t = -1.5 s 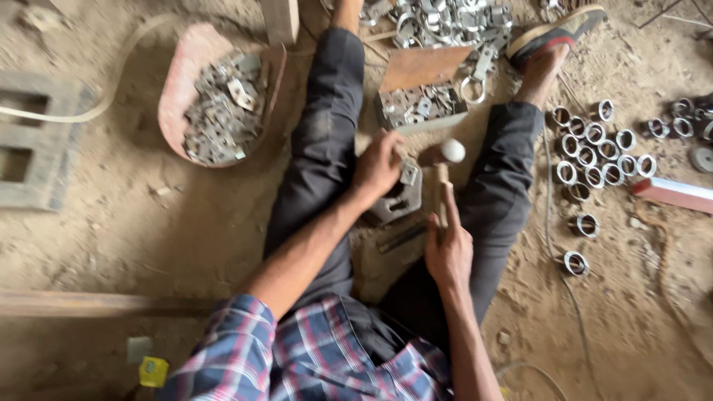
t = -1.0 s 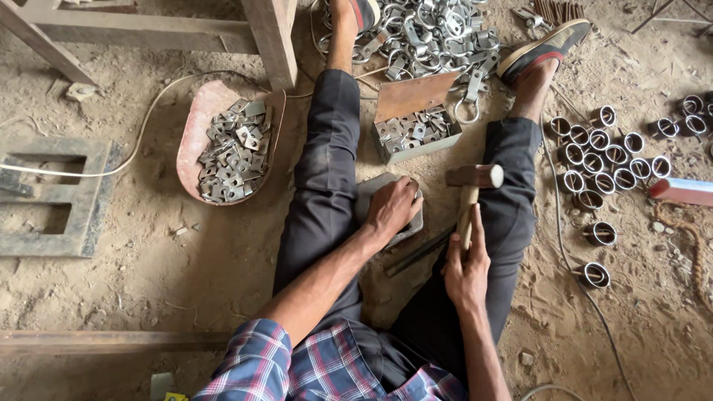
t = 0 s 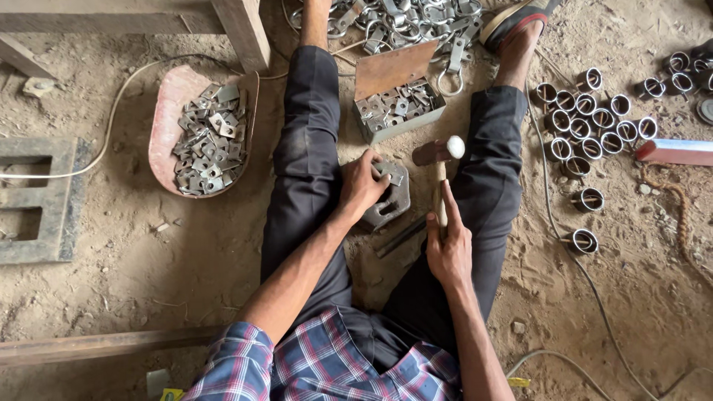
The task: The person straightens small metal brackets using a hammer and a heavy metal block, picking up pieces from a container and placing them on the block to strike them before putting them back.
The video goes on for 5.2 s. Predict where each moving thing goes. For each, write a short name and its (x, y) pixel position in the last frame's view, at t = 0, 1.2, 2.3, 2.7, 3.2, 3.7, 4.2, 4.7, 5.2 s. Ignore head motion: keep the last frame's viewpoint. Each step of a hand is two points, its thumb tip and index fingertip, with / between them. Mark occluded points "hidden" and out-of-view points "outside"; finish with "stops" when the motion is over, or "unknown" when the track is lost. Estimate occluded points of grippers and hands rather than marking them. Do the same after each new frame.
wooden-handled hammer: (440, 168) (416, 174) (430, 173) (419, 174) (404, 183) stops
small flat metal bracket: (391, 174) (391, 175) (387, 173) (371, 161) (364, 109) hidden hidden hidden hidden
left hand: (388, 176)/(379, 163) (358, 159)/(369, 143) (382, 182)/(384, 173) (372, 158)/(372, 158) (360, 119)/(362, 123) (345, 105)/(356, 99) (388, 121)/(385, 95) (213, 144)/(186, 120) (213, 136)/(179, 106)
right hand: (430, 215)/(449, 179) (417, 222)/(426, 186) (422, 218)/(437, 186) (416, 221)/(429, 189) (408, 231)/(415, 190) stops

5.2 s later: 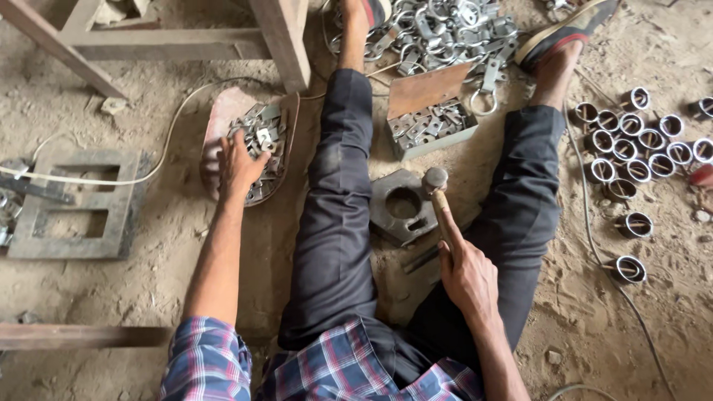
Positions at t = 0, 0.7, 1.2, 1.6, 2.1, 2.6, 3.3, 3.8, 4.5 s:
handful of small metal brackets: hidden (247, 140) (236, 137) (216, 118) (223, 135) (220, 136) (217, 145) (219, 144) (239, 134)
left hand: (268, 154)/(242, 129) (252, 149)/(238, 133) (244, 140)/(233, 132) (222, 125)/(212, 122) (206, 132)/(210, 118) (209, 125)/(217, 116) (223, 138)/(218, 137) (224, 138)/(223, 137) (247, 129)/(242, 128)

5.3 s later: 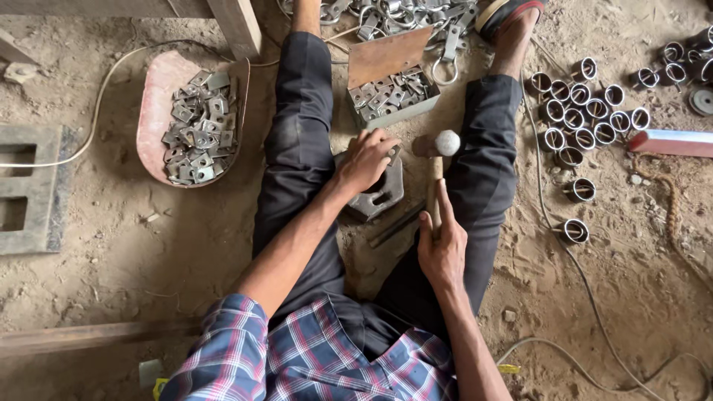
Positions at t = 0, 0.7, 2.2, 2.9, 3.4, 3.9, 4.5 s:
wooden-handled hammer: (436, 164) (411, 158) (464, 162) (409, 164) (456, 166) (454, 159) (403, 159)
handful of small metal brackets: (391, 153) (345, 123) (384, 160) (371, 149) (382, 166) (354, 136) (374, 155)
left hand: (390, 159)/(397, 141) (337, 120)/(351, 104) (369, 147)/(380, 154) (363, 150)/(371, 138) (390, 173)/(386, 158) (348, 145)/(363, 126) (369, 159)/(375, 144)
right hand: (422, 210)/(443, 177) (416, 205)/(427, 167) (442, 207)/(471, 178) (403, 212)/(421, 171) (429, 207)/(463, 175) (430, 205)/(459, 176) (407, 212)/(413, 169)

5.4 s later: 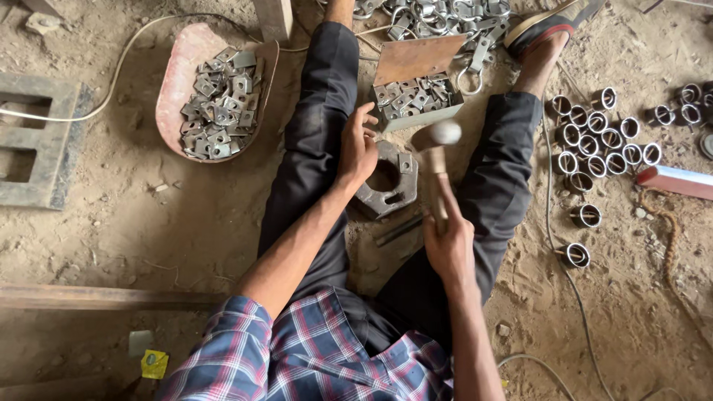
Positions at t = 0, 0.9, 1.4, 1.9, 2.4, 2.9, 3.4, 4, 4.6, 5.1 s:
wooden-handled hammer: (436, 158) (427, 168) (467, 167) (478, 169) (477, 169) (426, 168) (468, 167) (458, 161) (458, 161) (425, 160)
handful of small metal brackets: (369, 129) (402, 161) (408, 171) (400, 165) (402, 161) (380, 140) (402, 156) (409, 159) (372, 128) (378, 132)
left hand: (366, 138)/(372, 105) (401, 179)/(410, 133) (404, 171)/(416, 164) (406, 173)/(401, 157) (402, 171)/(402, 149) (374, 151)/(385, 127) (408, 171)/(402, 146) (414, 165)/(411, 155) (365, 131)/(375, 112) (368, 138)/(382, 119)
right hand: (434, 209)/(448, 171) (421, 222)/(437, 182) (444, 218)/(472, 187) (449, 219)/(480, 191) (449, 218)/(481, 190) (416, 220)/(430, 177) (445, 205)/(472, 180) (436, 205)/(463, 177) (434, 209)/(458, 175) (418, 207)/(435, 174)

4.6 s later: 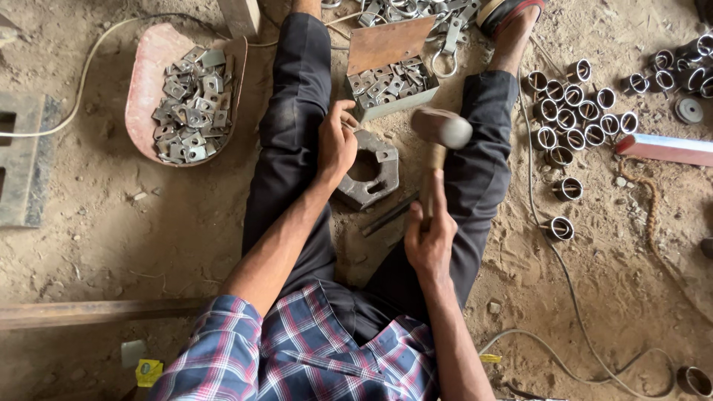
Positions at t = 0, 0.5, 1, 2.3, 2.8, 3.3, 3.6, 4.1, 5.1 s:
wooden-handled hammer: (437, 153) (405, 153) (428, 144) (392, 151) (391, 153) (393, 153) (396, 151) (432, 143) (412, 146)
handful of small metal brackets: (350, 121) (356, 125) (346, 113) (349, 120) (350, 119) (381, 141) (382, 141) (361, 138) (376, 144)
left hand: (343, 125)/(352, 105) (346, 132)/(359, 112) (340, 126)/(349, 99) (342, 131)/(356, 111) (342, 130)/(356, 110) (389, 162)/(389, 112) (392, 154)/(392, 119) (361, 135)/(367, 115) (380, 150)/(378, 144)
right hand: (415, 202)/(437, 166) (399, 200)/(415, 166) (409, 199)/(428, 164) (391, 200)/(401, 165) (392, 203)/(404, 167) (390, 202)/(405, 167) (394, 197)/(408, 162) (414, 194)/(444, 167) (404, 197)/(420, 164)

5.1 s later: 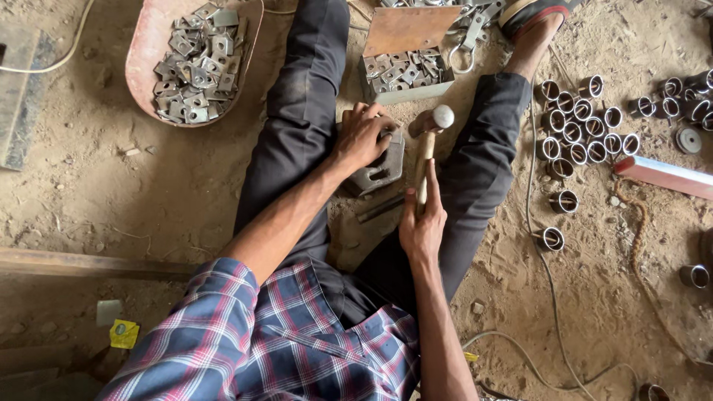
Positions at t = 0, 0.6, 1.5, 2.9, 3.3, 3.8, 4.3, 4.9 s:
wooden-handled hammer: (429, 139) (399, 142) (447, 133) (454, 171) (424, 152) (422, 133) (405, 143) (426, 141)
handful of small metal brackets: (387, 133) (360, 101) (384, 129) (383, 132) (374, 130) (374, 119) (382, 129) (375, 131)
left hand: (390, 139)/(389, 133) (356, 109)/(367, 92) (376, 115)/(388, 111) (379, 139)/(394, 125) (365, 136)/(382, 121) (359, 123)/(376, 102) (389, 136)/(404, 115) (380, 141)/(393, 108)
right hand: (413, 189)/(434, 158) (400, 190)/(415, 158) (421, 190)/(448, 161) (436, 222)/(461, 185) (412, 201)/(431, 164) (404, 187)/(423, 156) (395, 199)/(411, 164) (409, 198)/(431, 159)

